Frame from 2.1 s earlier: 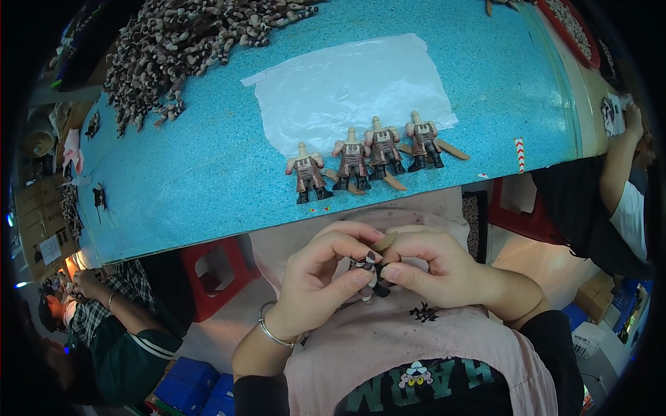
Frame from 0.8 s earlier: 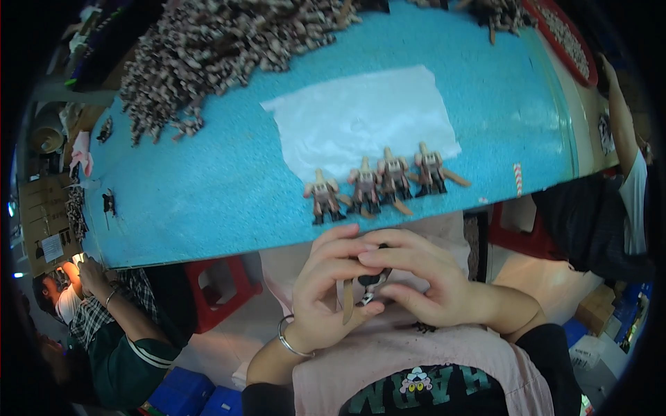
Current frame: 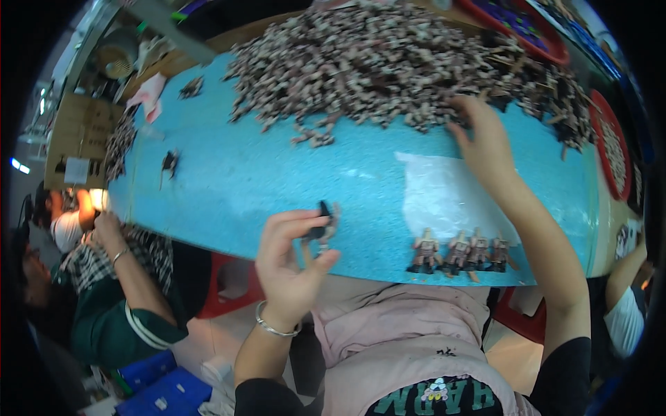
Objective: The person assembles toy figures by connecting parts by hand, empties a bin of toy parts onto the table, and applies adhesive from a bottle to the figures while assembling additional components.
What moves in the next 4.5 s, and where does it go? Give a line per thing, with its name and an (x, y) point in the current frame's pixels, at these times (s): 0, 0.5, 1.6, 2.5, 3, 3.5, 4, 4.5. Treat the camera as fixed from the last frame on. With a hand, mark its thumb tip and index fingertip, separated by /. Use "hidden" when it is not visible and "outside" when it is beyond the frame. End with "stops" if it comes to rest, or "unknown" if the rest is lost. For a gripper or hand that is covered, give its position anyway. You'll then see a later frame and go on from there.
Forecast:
toy figure with brown apron and sword: (323, 227) (347, 247) (190, 169) stops
toy figure with brown apron and sword: (426, 252) (426, 252) (426, 252) (415, 252) (405, 279) (418, 297) (427, 298) (429, 298)
small toy arm piece: hidden hidden (520, 144) (495, 189) (482, 193) (506, 217) (423, 316) (422, 311)
left hand: (341, 251)/(320, 221) (367, 276)/(350, 245) (306, 228)/(301, 190) (390, 274)/(408, 236) (386, 306)/(388, 260) (402, 321)/(408, 277) (411, 325)/(426, 281) (413, 324)/(425, 281)
right hand: (452, 125)/(454, 103) (459, 135)/(459, 114) (511, 134)/(515, 130) (488, 193)/(482, 181) (475, 196)/(471, 188) (495, 224)/(485, 210) (431, 329)/(429, 309) (429, 327)/(428, 308)

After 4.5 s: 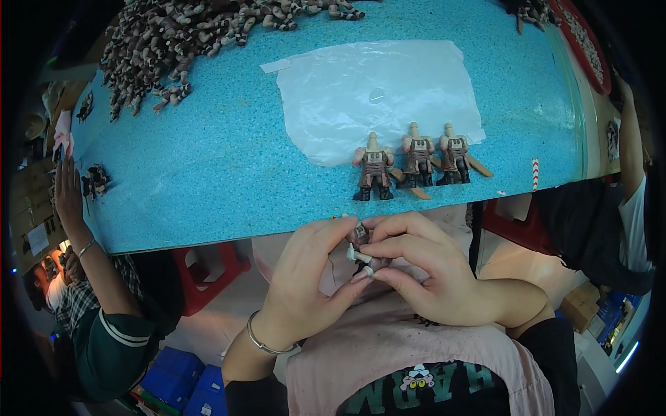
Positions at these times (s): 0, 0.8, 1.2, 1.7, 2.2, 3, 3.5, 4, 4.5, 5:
toy figure with brown apron and sword: (360, 243) (359, 246) (346, 258) (372, 289) (378, 291) (365, 295) (333, 259) (148, 194) (100, 182) (99, 181)
small toy arm piece: (364, 259) (362, 257) (380, 252) (362, 272) (369, 280) hidden hidden hidden hidden hidden
left hand: (361, 276)/(354, 219) (349, 256)/(350, 235) (337, 283)/(318, 247) (351, 280)/(356, 259) (375, 299)/(372, 282) (374, 330)/(368, 278) (344, 299)/(327, 254) (154, 202)/(144, 191) (110, 178)/(100, 179) (130, 182)/(117, 163)
right hand: (381, 276)/(369, 254) (372, 273)/(363, 253) (400, 278)/(398, 223) (392, 281)/(388, 291) (388, 291)/(390, 292) (375, 302)/(364, 277) (386, 287)/(373, 250) (345, 26)/(349, 5) (375, 5)/outside (427, 28)/(404, 14)

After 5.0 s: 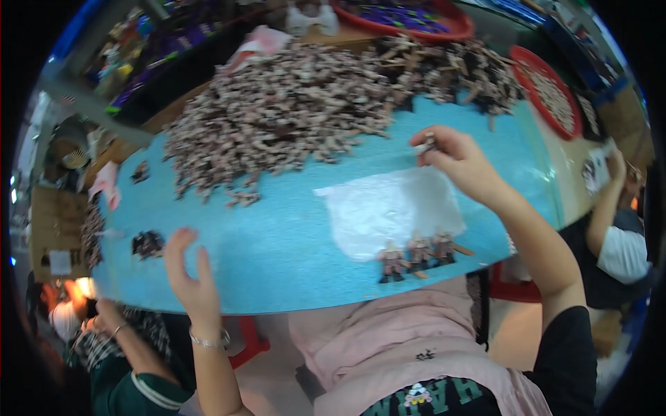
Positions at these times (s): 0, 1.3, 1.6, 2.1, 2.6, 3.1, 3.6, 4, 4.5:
toy figure with brown apron and sword: (391, 262) (388, 308) (390, 311) (389, 309) (384, 308) (392, 326) (396, 322) (400, 326) (335, 292)
small toy arm piece: (429, 146) (389, 314) (387, 317) (385, 317) (397, 307) (379, 316) hidden hidden hidden
left hand: (202, 252)/(193, 234) (387, 332)/(379, 290) (389, 332)/(384, 296) (379, 323)/(378, 299) (367, 319)/(361, 301) (371, 323)/(369, 304) (390, 337)/(378, 312) (395, 358)/(394, 324) (334, 317)/(325, 290)
right hand: (428, 156)/(413, 146) (407, 321)/(394, 305) (401, 327)/(391, 310) (397, 329)/(390, 314) (398, 324)/(394, 302) (399, 328)/(395, 333) (393, 336)/(398, 324) (396, 343)/(388, 301) (420, 275)/(411, 250)

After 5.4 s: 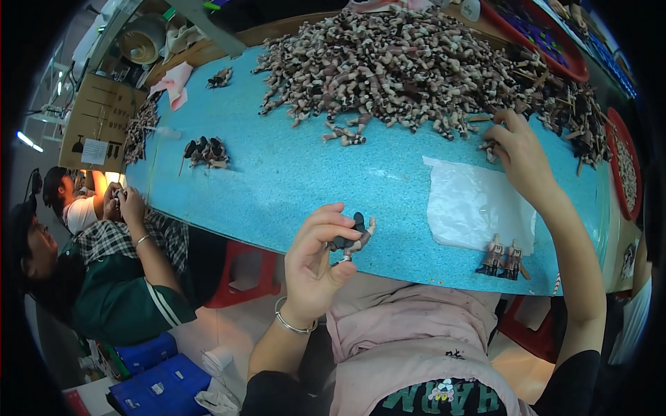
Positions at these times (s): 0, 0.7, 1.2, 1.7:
toy figure with brown apron and sword: (352, 236) (257, 155) stops
toy figure with brown apron and sword: (493, 256) (493, 256) (498, 258) (454, 276)
small toy arm piece: (489, 150) (513, 207) (515, 203) (488, 267)
left hand: (357, 271)/(353, 236) (368, 242)/(379, 212) (469, 277)/(500, 240) (433, 295)/(445, 250)
right hand: (502, 150)/(493, 135) (505, 209)/(505, 199) (512, 208)/(511, 201) (494, 277)/(488, 262)

